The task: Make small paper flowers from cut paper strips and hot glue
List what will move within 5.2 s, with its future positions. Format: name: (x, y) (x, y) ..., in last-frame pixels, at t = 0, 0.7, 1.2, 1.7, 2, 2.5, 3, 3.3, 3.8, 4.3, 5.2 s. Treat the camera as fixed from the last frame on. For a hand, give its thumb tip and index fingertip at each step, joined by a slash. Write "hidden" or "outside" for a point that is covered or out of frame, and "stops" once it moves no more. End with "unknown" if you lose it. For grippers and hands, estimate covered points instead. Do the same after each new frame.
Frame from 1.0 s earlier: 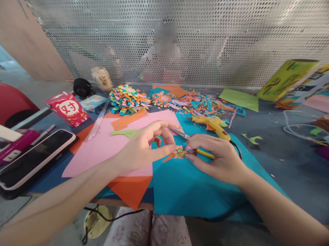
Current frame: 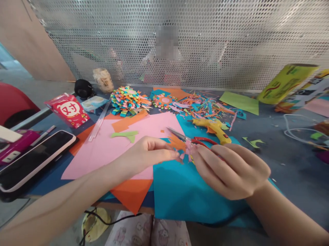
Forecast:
small pink and orange paper flower: (189, 149) (191, 143) (176, 157) (178, 158) (178, 158) (178, 158) (178, 158) (178, 158) (178, 158) (179, 160) (184, 154)
left hand: (180, 155)/(176, 163) (176, 145)/(179, 153) (164, 128)/(164, 120) (178, 136)/(182, 129) (180, 140)/(182, 126) (174, 133)/(173, 120) (175, 141)/(174, 126) (174, 139)/(175, 129) (167, 159)/(180, 153) (170, 153)/(187, 156) (175, 152)/(182, 134)
right hand: (196, 156)/(192, 157) (195, 147)/(192, 148) (182, 152)/(184, 155) (179, 150)/(178, 133) (187, 148)/(176, 144) (192, 137)/(186, 137) (182, 144)/(179, 143) (186, 139)/(186, 140) (271, 207)/(259, 206) outside/(320, 222) (263, 189)/(247, 178)

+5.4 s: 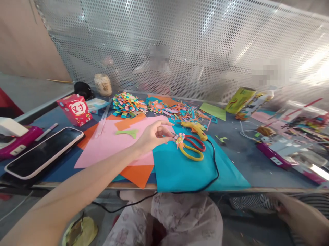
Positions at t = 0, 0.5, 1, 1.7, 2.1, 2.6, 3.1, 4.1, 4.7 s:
small pink and orange paper flower: (179, 140) (181, 140) (183, 136) (182, 137) (181, 138) (177, 140) (164, 149) stops
scissors with yellow and red handles: (189, 146) (189, 146) (189, 146) (189, 146) (189, 146) (189, 146) (189, 146) (187, 135) (208, 111)
left hand: (175, 140)/(172, 126) (177, 142)/(174, 128) (174, 139)/(175, 137) (174, 140)/(177, 141) (170, 136)/(171, 132) (156, 118)/(158, 117) (133, 113)/(135, 111) (146, 107)/(147, 107) (155, 102)/(155, 99)

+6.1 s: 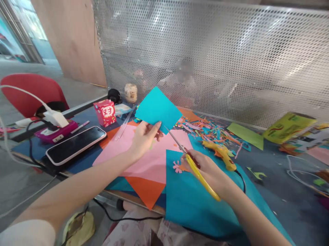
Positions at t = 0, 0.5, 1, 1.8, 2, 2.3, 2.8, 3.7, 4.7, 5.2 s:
small teal paper sheet: (158, 109) (172, 116) stops
left hand: (164, 121)/(157, 127) (169, 128)/(161, 127) (170, 129)/(156, 132) (170, 128)/(160, 133) (171, 129)/(159, 135) (171, 129)/(161, 134) (171, 129)/(159, 136) (170, 129)/(158, 137) (166, 125)/(159, 131) (166, 125)/(158, 132)
right hand: (178, 159)/(186, 164) (181, 162)/(183, 169) (180, 164)/(182, 171) (180, 165)/(183, 174) (180, 165)/(180, 171) (181, 165)/(180, 170) (182, 165)/(180, 170) (182, 167)/(180, 171) (180, 165)/(180, 172) (180, 166)/(182, 174)

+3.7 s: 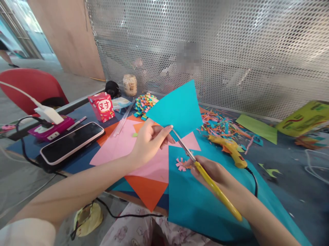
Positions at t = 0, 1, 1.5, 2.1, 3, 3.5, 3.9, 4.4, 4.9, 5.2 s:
small teal paper sheet: (179, 109) (178, 108) (177, 109) (178, 110) (179, 111) (180, 113) (180, 114) (180, 118) stops
left hand: (173, 124)/(159, 133) (168, 119)/(160, 127) (168, 119)/(159, 128) (169, 120)/(162, 131) (169, 122)/(162, 133) (169, 122)/(163, 134) (171, 124)/(166, 136) (173, 127)/(167, 137) (174, 127)/(167, 138) (174, 126)/(168, 139)

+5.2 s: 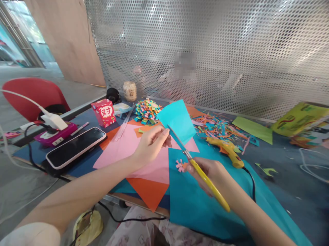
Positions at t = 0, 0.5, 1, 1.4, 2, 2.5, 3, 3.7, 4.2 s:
scissors with yellow and red handles: (192, 161) (193, 162) (192, 162) (193, 162) (192, 163) (192, 162) (191, 162) (194, 149) (207, 141)
small teal paper sheet: (178, 121) (183, 124) (177, 122) (185, 126) (192, 130) (186, 128) (186, 132) (193, 161) hidden
long teal paper strip: hidden hidden hidden hidden hidden hidden hidden (178, 142) (191, 141)
left hand: (172, 129)/(168, 142) (171, 130)/(167, 142) (172, 130)/(168, 142) (173, 132)/(169, 145) (171, 131)/(168, 143) (172, 130)/(169, 142) (174, 133)/(170, 147) (181, 141)/(175, 151) (184, 155)/(180, 155)
right hand: (182, 164)/(187, 174) (182, 163)/(185, 173) (182, 164)/(184, 173) (182, 163)/(184, 174) (182, 165)/(185, 175) (182, 163)/(188, 175) (181, 163)/(194, 176) (180, 156)/(187, 151) (184, 144)/(192, 147)

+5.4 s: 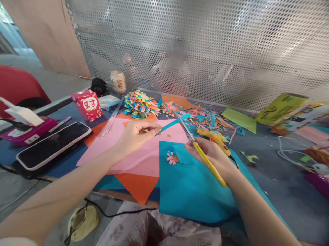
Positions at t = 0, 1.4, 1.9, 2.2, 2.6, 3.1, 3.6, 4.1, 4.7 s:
scissors with yellow and red handles: (195, 143) (187, 153) (183, 160) (182, 160) (190, 147) (187, 150) (187, 153) stops
long teal paper strip: (172, 124) (174, 125) (163, 136) (165, 126) (160, 115) (165, 125) (159, 119) (160, 119) (162, 122)
left hand: (159, 131)/(162, 130) (162, 136)/(163, 136) (168, 134)/(168, 136) (163, 130)/(164, 132) (161, 122)/(159, 121) (167, 128)/(164, 131) (162, 122)/(158, 128) (163, 123)/(158, 129) (164, 124)/(159, 130)
right hand: (181, 147)/(191, 153) (175, 157)/(187, 163) (173, 164)/(184, 168) (174, 164)/(186, 168) (177, 148)/(183, 152) (173, 152)/(179, 155) (174, 156)/(176, 159) (173, 155)/(178, 161) (174, 156)/(180, 163)

